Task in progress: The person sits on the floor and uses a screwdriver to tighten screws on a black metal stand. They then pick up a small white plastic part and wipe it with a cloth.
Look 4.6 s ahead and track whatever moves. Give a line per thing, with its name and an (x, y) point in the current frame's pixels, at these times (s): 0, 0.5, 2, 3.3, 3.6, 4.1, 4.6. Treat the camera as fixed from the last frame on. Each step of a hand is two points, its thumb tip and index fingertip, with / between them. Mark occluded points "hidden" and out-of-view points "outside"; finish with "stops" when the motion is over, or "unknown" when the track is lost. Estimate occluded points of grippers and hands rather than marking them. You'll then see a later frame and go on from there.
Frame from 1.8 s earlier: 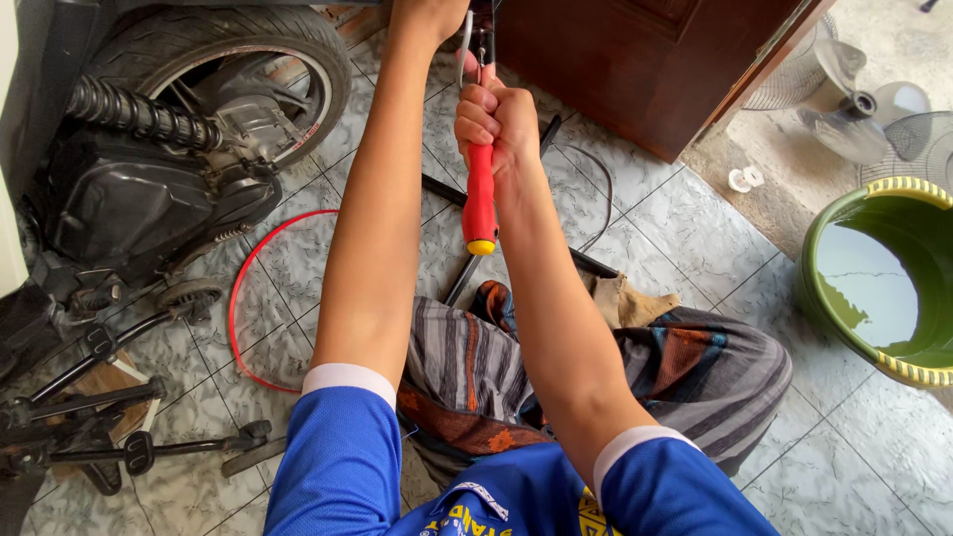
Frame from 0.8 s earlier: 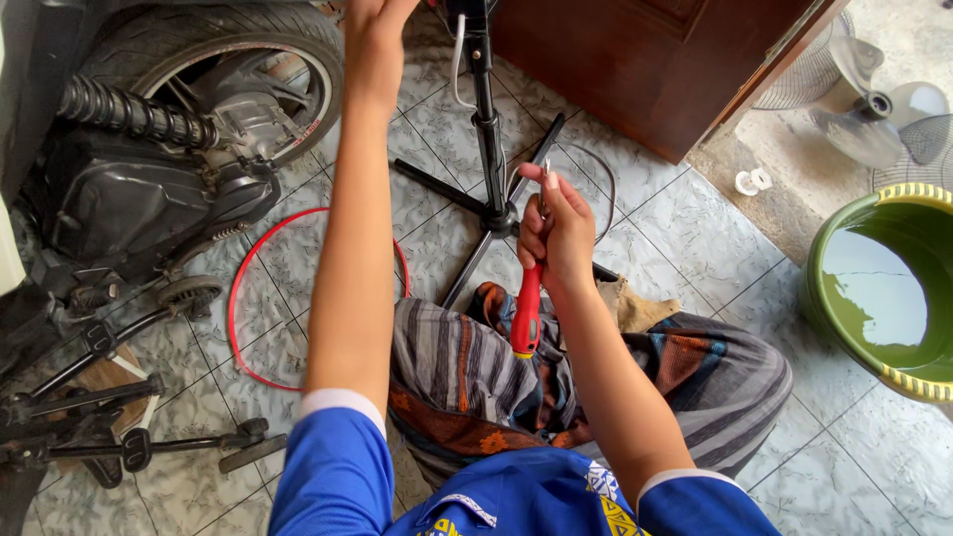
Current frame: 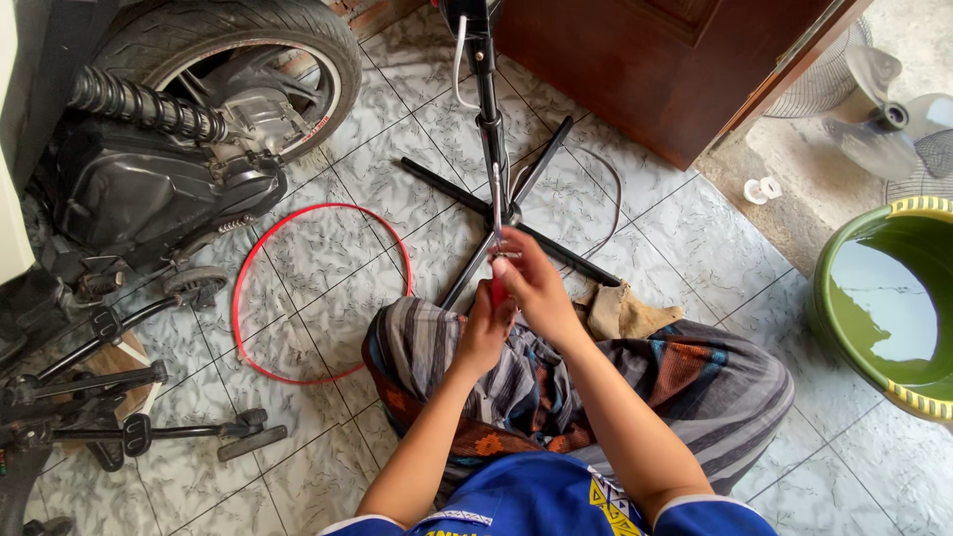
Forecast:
red screwdriver handle with yellow cap: (499, 292) (528, 292) (480, 221) (460, 226) (465, 225) (450, 213) (448, 208)
metal screwdriver shaft: (496, 204) (536, 195) (482, 101) (477, 104) (478, 103) (472, 94) (474, 86)
left hand: (510, 296)/(507, 287) (436, 211)/(440, 208) outside/(502, 22) outside/(500, 18) outside/(499, 19) outside/(497, 13) outside/(498, 6)
right hand: (498, 261)/(497, 231) (517, 256)/(521, 222) (482, 158)/(468, 133) (459, 162)/(463, 136) (461, 159)/(464, 136) (453, 144)/(455, 117) (466, 133)/(449, 108)

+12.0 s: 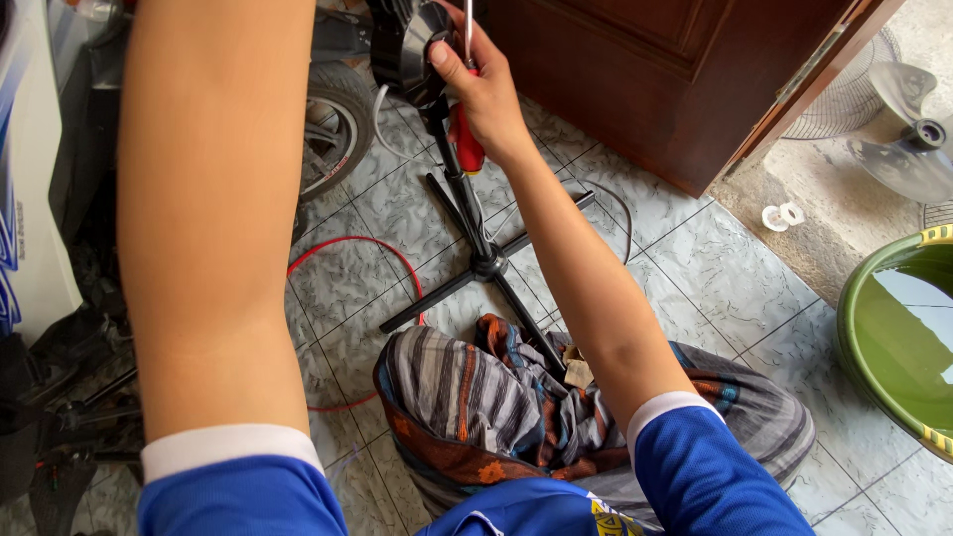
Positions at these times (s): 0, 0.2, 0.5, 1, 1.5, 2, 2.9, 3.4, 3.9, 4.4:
red screwdriver handle with yellow cap: (469, 131) (479, 148) (481, 188) (467, 185) (468, 175) (477, 178) (486, 186) (491, 191) (492, 210) (477, 224)
metal screwdriver shaft: (468, 27) (484, 42) (480, 76) (490, 76) (495, 65) (506, 69) (516, 83) (511, 87) (513, 111) (501, 136)
black pedestal fan stand: (456, 176) (459, 180) (467, 180) (468, 184) (466, 184) (466, 182) (456, 180) (457, 183) (462, 183) (436, 186)
right hand: (436, 48)/(437, 6) (446, 76)/(457, 23) (438, 134)/(458, 86) (434, 131)/(452, 100) (439, 125)/(453, 93) (454, 132)/(468, 103) (470, 133)/(478, 117) (468, 137)/(476, 117) (473, 161)/(489, 128) (460, 175)/(466, 149)

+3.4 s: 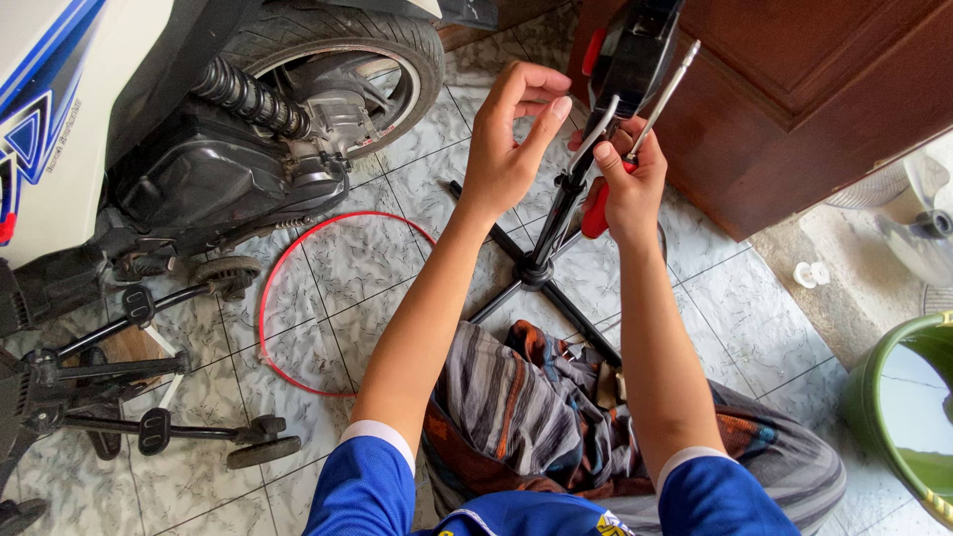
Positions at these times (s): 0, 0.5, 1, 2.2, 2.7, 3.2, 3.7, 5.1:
red screwdriver handle with yellow cap: (603, 201) (585, 219) (573, 231) (574, 307) (498, 291) (518, 106) (538, 91) (536, 85)
metal screwdriver shaft: (664, 98) (640, 123) (624, 146) (663, 199) (751, 287) (645, 173) (638, 131) (687, 67)
black pedestal fan stand: (570, 185) (562, 184) (555, 184) (562, 203) (562, 203) (562, 203) (563, 189) (558, 190)
left hand: (568, 98)/(566, 83) (580, 107)/(565, 22) (592, 118)/(570, 29) (550, 294)/(551, 254) (510, 285)/(512, 284) (538, 83)/(521, 34) (578, 72)/(579, 33) (575, 62)/(571, 24)
right hand: (600, 139)/(607, 119) (583, 164)/(601, 133) (568, 176)/(578, 149) (621, 253)/(604, 242) (725, 265)/(709, 254) (632, 159)/(647, 152) (617, 91)/(640, 102) (653, 44)/(666, 58)

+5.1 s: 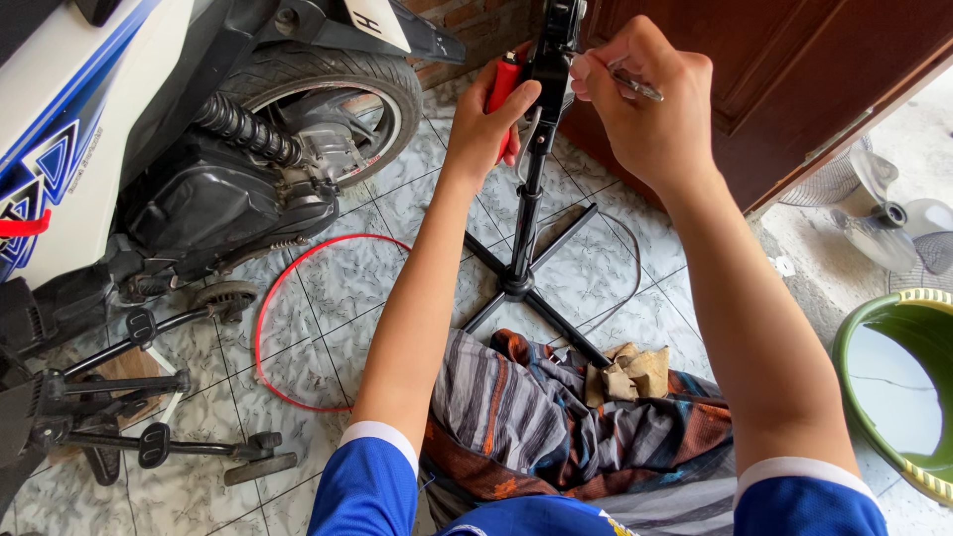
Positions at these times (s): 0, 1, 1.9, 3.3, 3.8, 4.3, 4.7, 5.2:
metal screwdriver shaft: (618, 76) (639, 64) (629, 46) (671, 159) (625, 113) (585, 103) (582, 89) (565, 89)
left hand: (533, 82)/(529, 54) (532, 85)/(528, 62) (525, 80)/(524, 49) (518, 84)/(510, 40) (523, 83)/(513, 53) stops
right hand: (589, 59)/(601, 70) (619, 57)/(628, 58) (612, 39)/(619, 46) (675, 150)/(675, 144) (602, 122)/(615, 111) (572, 109)/(573, 90) (576, 89)/(571, 80) (577, 84)/(572, 80)

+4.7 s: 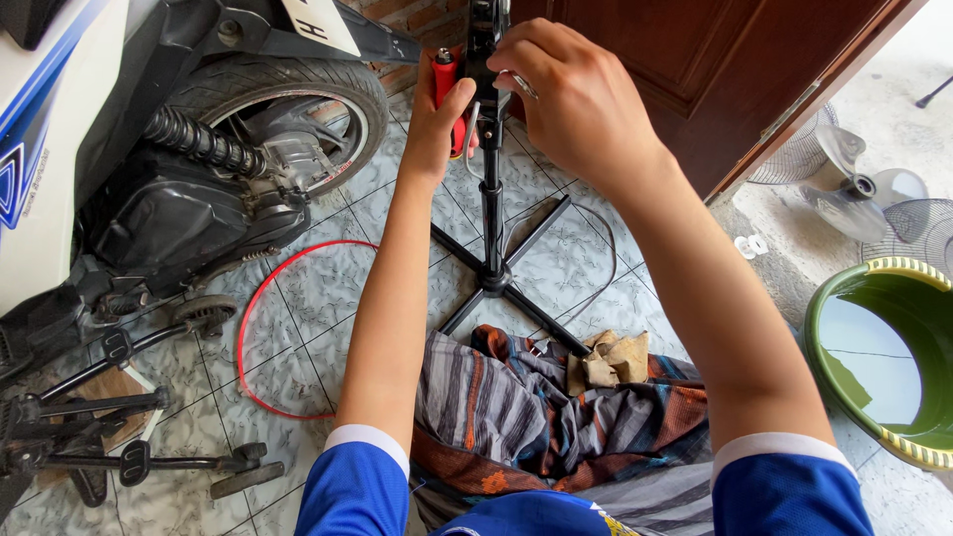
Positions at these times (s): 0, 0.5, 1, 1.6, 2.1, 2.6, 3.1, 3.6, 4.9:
metal screwdriver shaft: (517, 80) (501, 81) (483, 86) (504, 75) (567, 66) (500, 79) (515, 87) (561, 44) (569, 44)
right hand: (512, 81)/(505, 72) (513, 75)/(506, 72) (499, 86)/(485, 71) (500, 69)/(500, 59) (547, 54)/(534, 47) (515, 126)/(493, 91) (501, 71)/(499, 64) (572, 26)/(554, 30) (558, 35)/(548, 33)

